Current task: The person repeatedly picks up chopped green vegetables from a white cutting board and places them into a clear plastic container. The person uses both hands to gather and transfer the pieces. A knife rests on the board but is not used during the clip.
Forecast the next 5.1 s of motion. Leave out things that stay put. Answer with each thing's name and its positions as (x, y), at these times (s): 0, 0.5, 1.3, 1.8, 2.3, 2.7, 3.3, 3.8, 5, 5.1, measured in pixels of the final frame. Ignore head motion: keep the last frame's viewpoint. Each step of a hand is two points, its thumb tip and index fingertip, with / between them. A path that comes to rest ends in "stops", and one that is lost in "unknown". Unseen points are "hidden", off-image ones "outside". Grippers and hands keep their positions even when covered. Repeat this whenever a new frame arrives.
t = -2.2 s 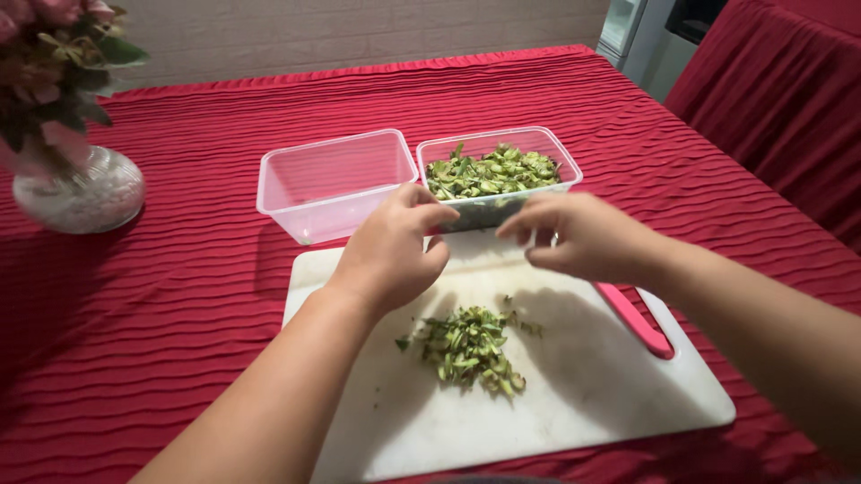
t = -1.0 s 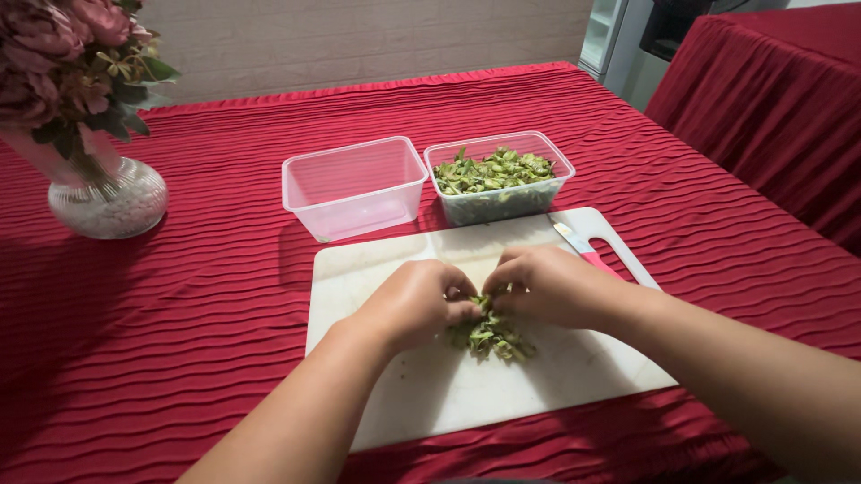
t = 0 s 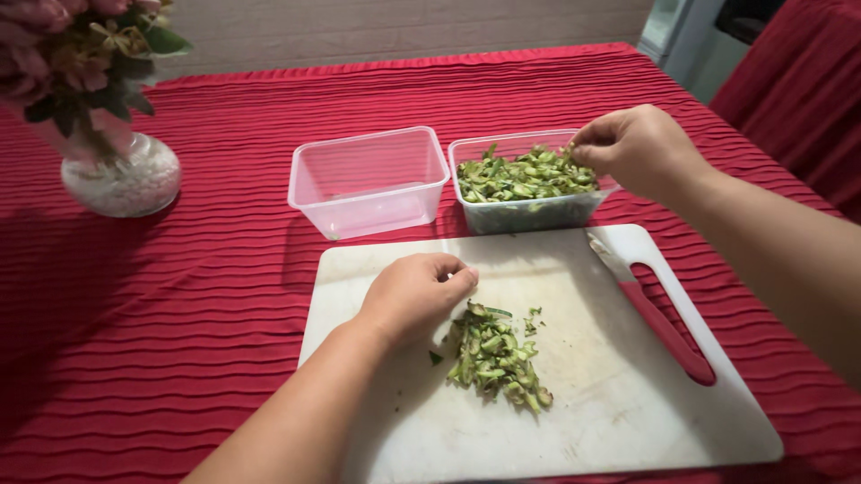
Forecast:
left hand: (474, 277)/(467, 284) (462, 278)/(464, 278) (413, 313)/(419, 308) (413, 314)/(419, 311) (413, 302)/(421, 304) (411, 300)/(420, 300) (416, 312)/(428, 298) (425, 377)/(442, 309) (426, 313)/(442, 294) (426, 308)/(442, 295)
right hand: (574, 157)/(573, 149) (581, 160)/(560, 147) (515, 337)/(447, 311) (515, 332)/(506, 322) (569, 215)/(560, 208) (569, 179)/(559, 166) (548, 241)/(526, 233) (531, 336)/(507, 316) (588, 186)/(581, 182) (593, 156)/(585, 156)

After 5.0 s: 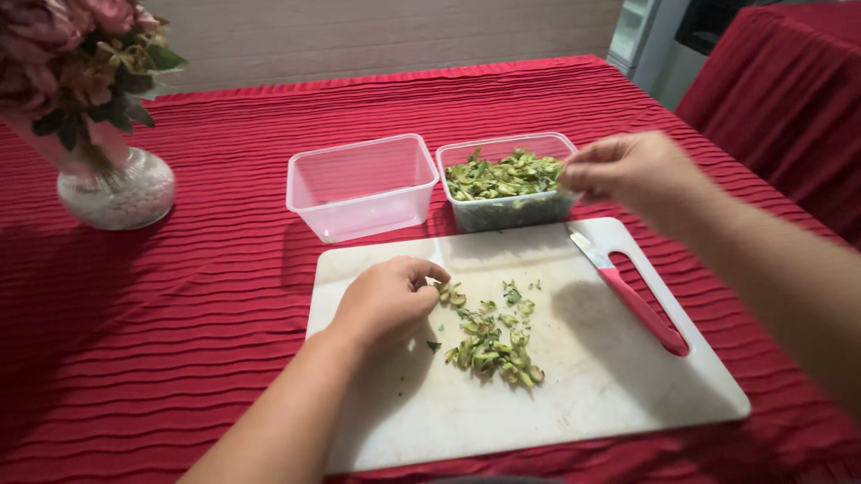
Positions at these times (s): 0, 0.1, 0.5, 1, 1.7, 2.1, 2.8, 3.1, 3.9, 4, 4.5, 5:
pile of chopped green vegetables: (492, 343) (492, 343) (492, 343) (492, 343) (481, 343) (486, 335) (471, 316) stops
left hand: (430, 295)/(443, 279) (430, 291)/(443, 280) (431, 282)/(444, 276) (424, 285)/(442, 272) (454, 339)/(468, 291) (466, 374)/(466, 293) (446, 337)/(455, 277) (455, 322)/(459, 276) (451, 291)/(452, 259) (450, 290)/(453, 260) (451, 290)/(456, 258) (439, 299)/(455, 263)
right hand: (571, 174)/(564, 171) (574, 147)/(567, 148) (559, 146)/(555, 137) (568, 193)/(540, 182) (496, 342)/(485, 293) (497, 375)/(489, 291) (491, 335)/(475, 300) (507, 305)/(502, 296) (527, 149)/(532, 155) (515, 146)/(521, 152) (525, 163)/(510, 162) (537, 175)/(513, 166)

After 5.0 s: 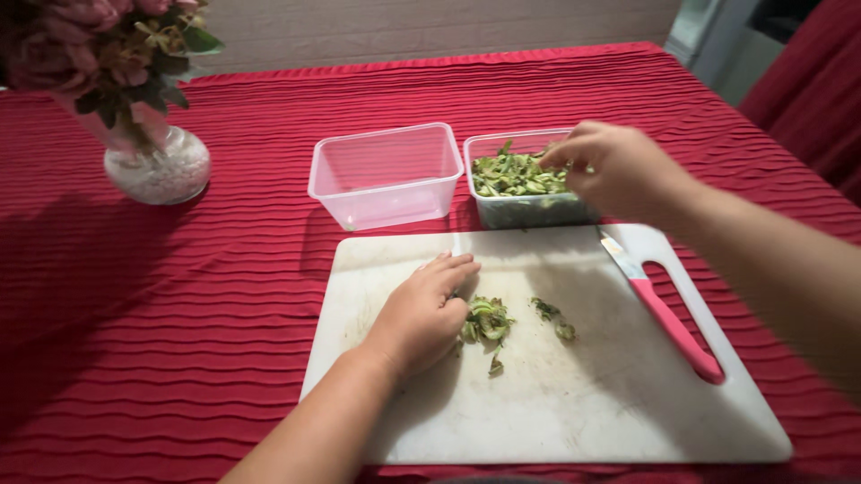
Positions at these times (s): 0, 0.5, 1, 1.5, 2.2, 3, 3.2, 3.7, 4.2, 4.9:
left hand: (452, 301)/(473, 265) (457, 334)/(489, 297) (439, 331)/(463, 287) (433, 302)/(455, 271) (439, 309)/(461, 274) (412, 301)/(437, 272) (410, 306)/(436, 275) stops
right hand: (568, 178)/(542, 167) (559, 328)/(516, 304) (536, 331)/(529, 321) (591, 207)/(584, 198) (593, 179)/(580, 161) (528, 327)/(510, 307) (504, 331)/(480, 304) (518, 321)/(516, 310) (569, 181)/(569, 174) (570, 184)/(546, 183)

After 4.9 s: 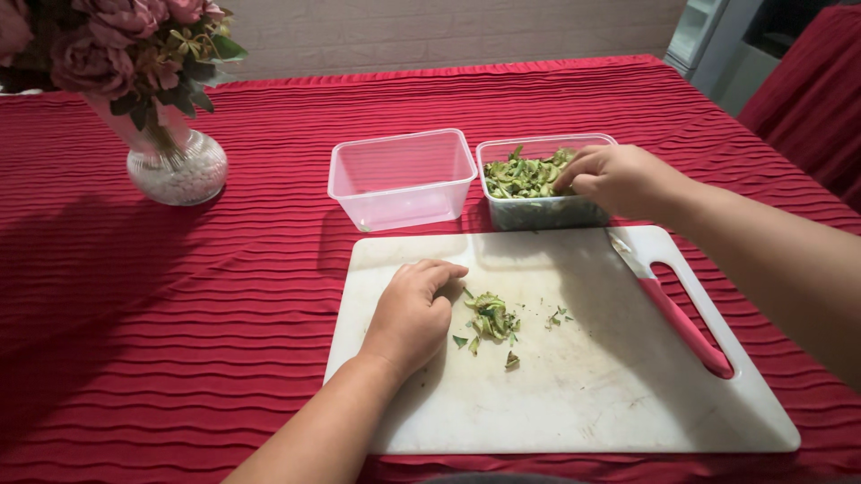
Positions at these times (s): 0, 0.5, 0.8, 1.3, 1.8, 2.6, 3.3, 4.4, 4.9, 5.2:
left hand: (435, 301)/(462, 275) (434, 301)/(463, 275) (432, 301)/(460, 275) (428, 299)/(457, 272) (426, 301)/(456, 273) (431, 300)/(459, 274) (437, 302)/(463, 277) (454, 306)/(469, 286) stops
right hand: (586, 184)/(562, 184) (579, 279)/(559, 268) (554, 333)/(539, 322) (484, 383)/(466, 365) (532, 356)/(530, 284) (550, 282)/(547, 269) (578, 165)/(574, 150) (570, 325)/(537, 299) (510, 330)/(508, 304) (541, 305)/(537, 296)

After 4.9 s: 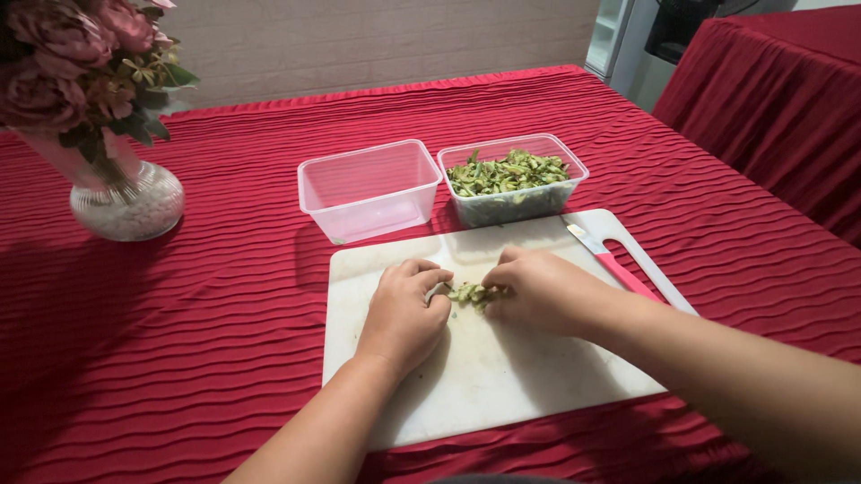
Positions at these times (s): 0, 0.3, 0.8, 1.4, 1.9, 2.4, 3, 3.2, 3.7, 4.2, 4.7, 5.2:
right hand: (493, 313)/(487, 291) (516, 288)/(511, 281) (542, 177)/(539, 174) (521, 158)/(512, 151) (516, 199)/(506, 196) (536, 297)/(520, 290) (537, 315)/(513, 305) (527, 306)/(519, 301) (539, 207)/(536, 205) (549, 173)/(537, 169) (503, 261)/(487, 258) (497, 307)/(490, 296)

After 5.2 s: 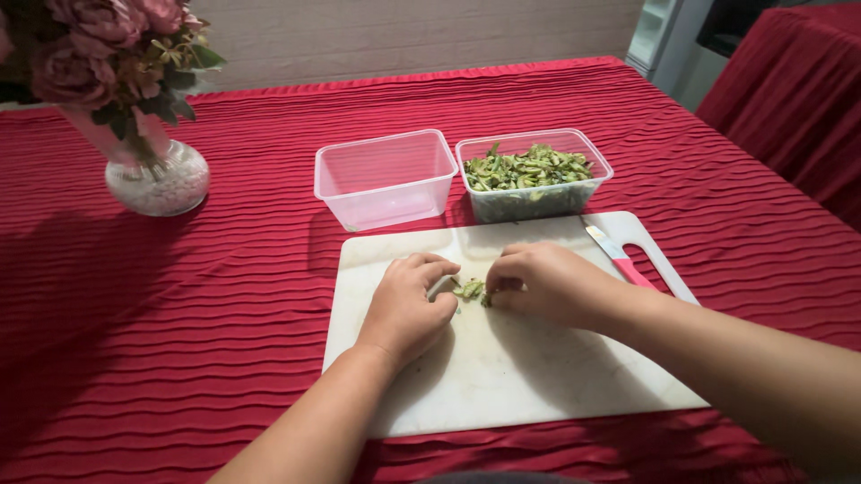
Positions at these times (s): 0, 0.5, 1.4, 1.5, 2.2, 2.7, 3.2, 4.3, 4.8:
left hand: (443, 297)/(455, 274) (442, 293)/(455, 273) (441, 291)/(454, 273) (442, 289)/(455, 272) (444, 292)/(456, 274) (445, 292)/(457, 274) (446, 291)/(459, 272) (446, 290)/(458, 271) (460, 295)/(462, 282)
right hand: (499, 304)/(493, 292) (544, 207)/(538, 198) (577, 174)/(569, 167) (565, 192)/(562, 184) (495, 307)/(492, 295) (512, 300)/(518, 292) (560, 169)/(566, 167) (491, 296)/(475, 276) (487, 299)/(480, 288)

